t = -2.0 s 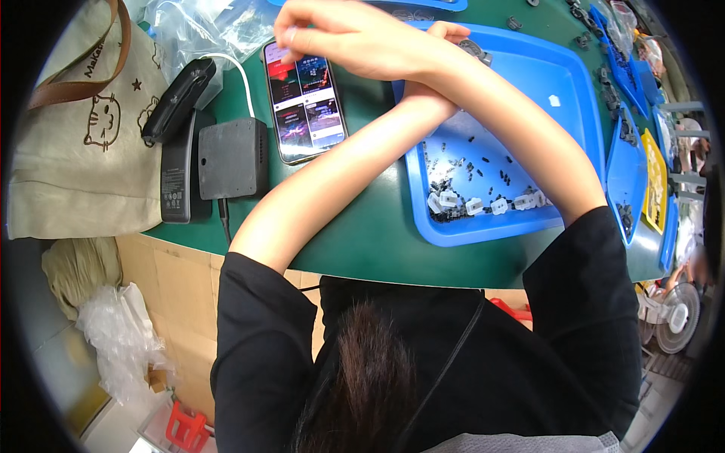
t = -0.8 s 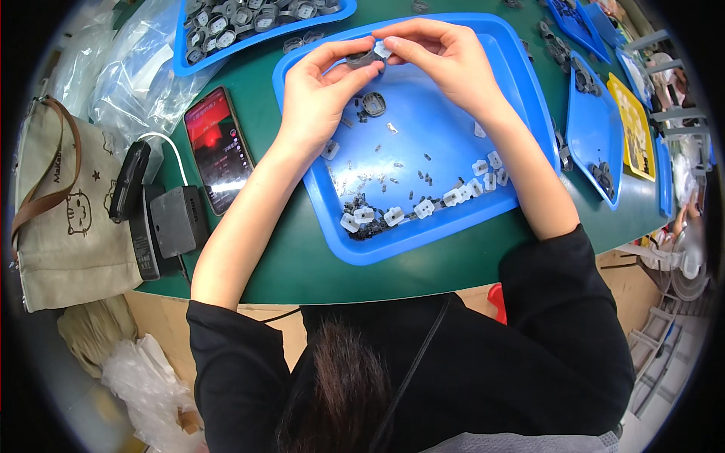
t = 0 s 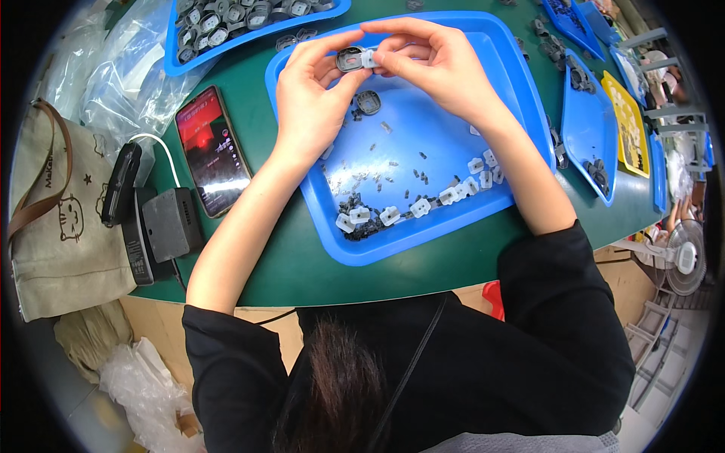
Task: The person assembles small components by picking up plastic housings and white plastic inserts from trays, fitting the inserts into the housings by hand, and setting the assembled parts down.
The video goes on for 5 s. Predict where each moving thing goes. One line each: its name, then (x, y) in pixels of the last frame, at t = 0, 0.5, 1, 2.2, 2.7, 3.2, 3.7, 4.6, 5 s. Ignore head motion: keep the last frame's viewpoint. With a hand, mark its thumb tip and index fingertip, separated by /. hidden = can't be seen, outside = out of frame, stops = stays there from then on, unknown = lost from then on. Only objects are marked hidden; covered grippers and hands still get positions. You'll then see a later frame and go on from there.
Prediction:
dark grey plastic housing: (351, 59) (359, 55) (368, 61) (362, 55) (358, 65) (356, 64) (355, 66) (363, 60) (364, 61)
white plastic insert: (369, 58) (381, 43) (373, 54) hidden (359, 64) (357, 62) (360, 61) stops
left hand: (367, 71)/(357, 39) (364, 71)/(357, 39) (372, 77)/(365, 37) (359, 63)/(361, 46) (353, 61)/(355, 52) (359, 65)/(354, 53) (354, 59)/(355, 52) (358, 60)/(359, 49) (363, 63)/(358, 54)
right hand: (382, 57)/(369, 36) (388, 42)/(378, 33) (385, 52)/(375, 39) (371, 62)/(369, 55) (368, 72)/(364, 58) (370, 78)/(364, 59) (370, 80)/(360, 66) (374, 72)/(372, 52) (373, 75)/(372, 55)

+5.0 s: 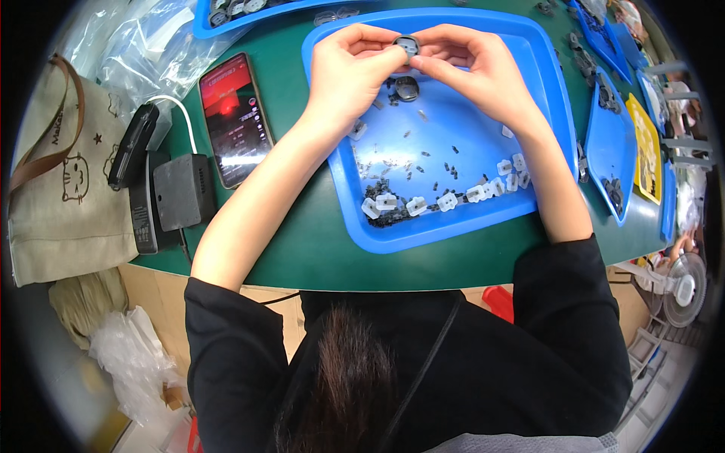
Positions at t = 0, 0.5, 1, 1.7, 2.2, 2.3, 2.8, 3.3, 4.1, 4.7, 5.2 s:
dark grey plastic housing: (406, 46) (410, 43) (404, 52) (405, 35) (402, 26) outside outside hidden hidden hidden hidden
dark grey plastic housing: hidden hidden hidden hidden hidden hidden hidden (400, 51) (430, 56) (407, 46) (412, 53)
white plastic insert: hidden hidden hidden hidden (512, 114) (512, 114) (512, 114) (512, 114) (512, 114) (512, 114) (444, 32)
left hand: (406, 48)/(400, 39) (403, 37)/(404, 33) (389, 46)/(398, 43) (379, 22)/(420, 46) (381, 17)/(420, 39) (368, 11)/(410, 33) (356, 11)/(385, 36) (359, 22)/(379, 32) (428, 68)/(415, 43) (413, 62)/(413, 29) (418, 68)/(412, 37)
right hand: (415, 62)/(413, 42) (428, 39)/(410, 26) (425, 53)/(404, 39) (427, 46)/(416, 35) (407, 28)/(389, 3) (396, 0)/outside outside outside (557, 62)/(563, 53) (520, 131)/(513, 106) (455, 36)/(445, 27)

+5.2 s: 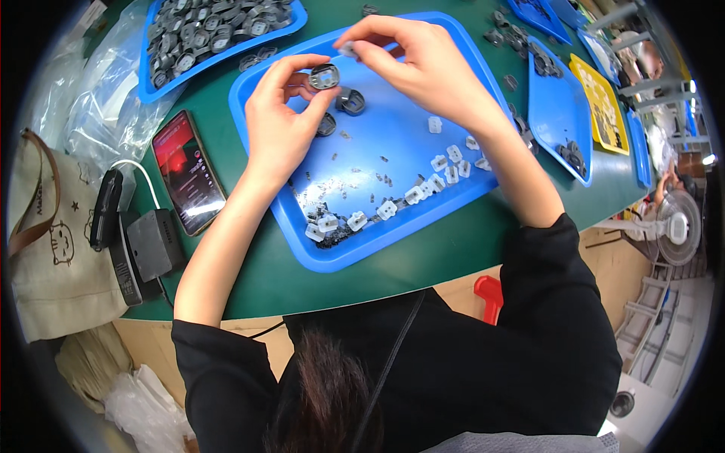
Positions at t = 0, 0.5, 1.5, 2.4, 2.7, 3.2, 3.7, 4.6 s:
dark grey plastic housing: (324, 77) (306, 72) (320, 73) (331, 69) (332, 68) (327, 71) (313, 79) (313, 84)
white plastic insert: (348, 50) (325, 68) (340, 65) (332, 67) (332, 67) (328, 71) (315, 79) (314, 84)
left hand: (334, 90)/(323, 62) (324, 82)/(313, 46) (325, 84)/(318, 53) (317, 74)/(334, 54) (317, 74)/(335, 56) (313, 74)/(327, 54) (307, 74)/(320, 67) (315, 77)/(323, 69)
right hand: (358, 51)/(349, 44) (338, 66)/(323, 56) (342, 79)/(335, 62) (340, 63)/(335, 57) (341, 65)/(340, 52) (341, 73)/(337, 63) (335, 81)/(321, 60) (332, 85)/(316, 68)

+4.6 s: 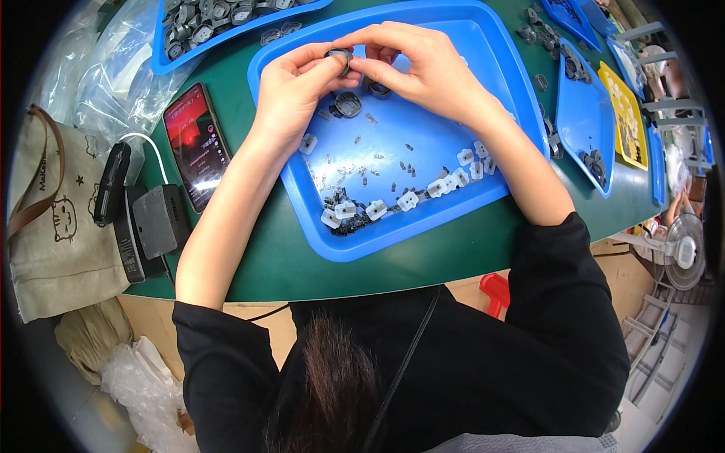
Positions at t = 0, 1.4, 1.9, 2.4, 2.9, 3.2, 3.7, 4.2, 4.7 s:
dark grey plastic housing: (339, 62) (370, 54) (360, 47) outside hidden hidden hidden hidden hidden
dark grey plastic housing: (378, 87) (378, 87) (378, 87) (373, 78) (367, 69) (359, 68) (346, 64) (350, 50) (344, 42)
dark grey plastic housing: hidden hidden hidden hidden hidden hidden hidden (533, 15) outside
left hand: (341, 56)/(350, 48) (341, 41)/(369, 52) (339, 39)/(361, 53) (389, 115)/(404, 88) (376, 81)/(378, 60) (368, 75)/(376, 55) (357, 65)/(354, 53) (353, 55)/(357, 37) (320, 33)/(351, 33)
right hand: (360, 65)/(343, 46) (369, 37)/(367, 50) (370, 50)/(353, 27) outside outside outside (516, 43)/(506, 12) (534, 37)/(529, 25) outside

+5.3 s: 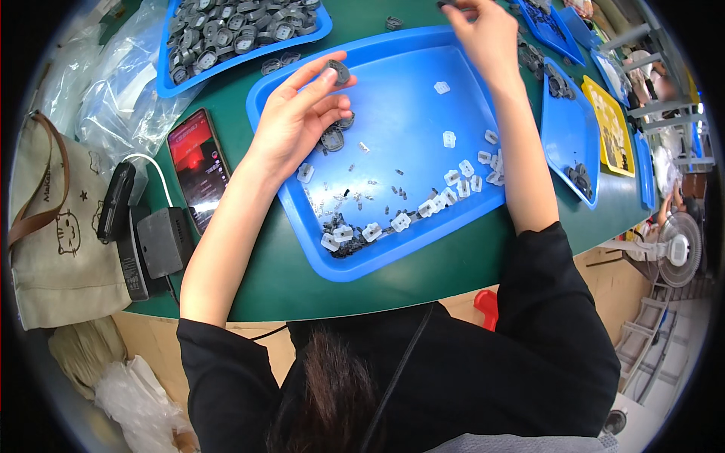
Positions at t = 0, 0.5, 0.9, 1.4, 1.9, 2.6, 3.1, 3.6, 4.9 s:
dark grey plastic housing: (336, 74) (328, 75) (324, 76) (330, 78) (328, 75) (333, 68) (340, 75) (350, 89) (343, 88)
white plastic insert: hidden hidden (489, 153) (439, 112) (341, 48) (348, 46) (345, 72) (351, 84) (344, 87)
left hand: (329, 73)/(345, 60) (312, 65)/(344, 67) (302, 62)/(336, 67) (312, 63)/(346, 67) (302, 59)/(342, 64) (325, 75)/(333, 52) (320, 72)/(341, 56) (323, 69)/(359, 89) (320, 66)/(354, 86)
right hand: (452, 11)/outside (513, 84)/(511, 70) (498, 175)/(485, 144) (442, 115)/(446, 101) (341, 59)/(336, 43) (353, 54)/(340, 38) (352, 78)/(347, 59) (355, 90)/(355, 73) (352, 82)/(356, 71)

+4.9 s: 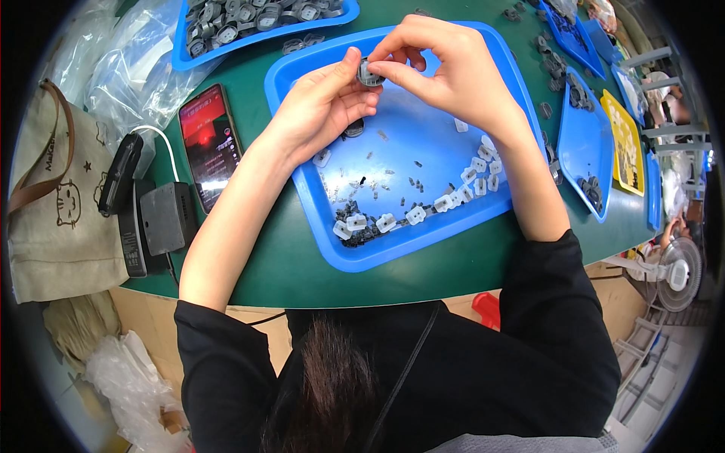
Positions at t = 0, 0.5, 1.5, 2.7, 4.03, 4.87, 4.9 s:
dark grey plastic housing: (370, 72) (357, 64) (362, 72) (383, 68) (360, 68) (381, 68) (381, 68)
white plastic insert: (370, 72) (357, 64) (362, 71) hidden (362, 69) hidden hidden
left hand: (347, 49)/(380, 73) (341, 48)/(371, 58) (353, 70)/(361, 64) (372, 81)/(377, 59) (354, 67)/(355, 54) (379, 87)/(378, 54) (380, 88)/(379, 55)
right hand: (380, 68)/(385, 57) (377, 83)/(366, 60) (372, 83)/(360, 57) (380, 74)/(372, 47) (383, 67)/(362, 50) (383, 69)/(379, 47) (383, 69)/(380, 46)

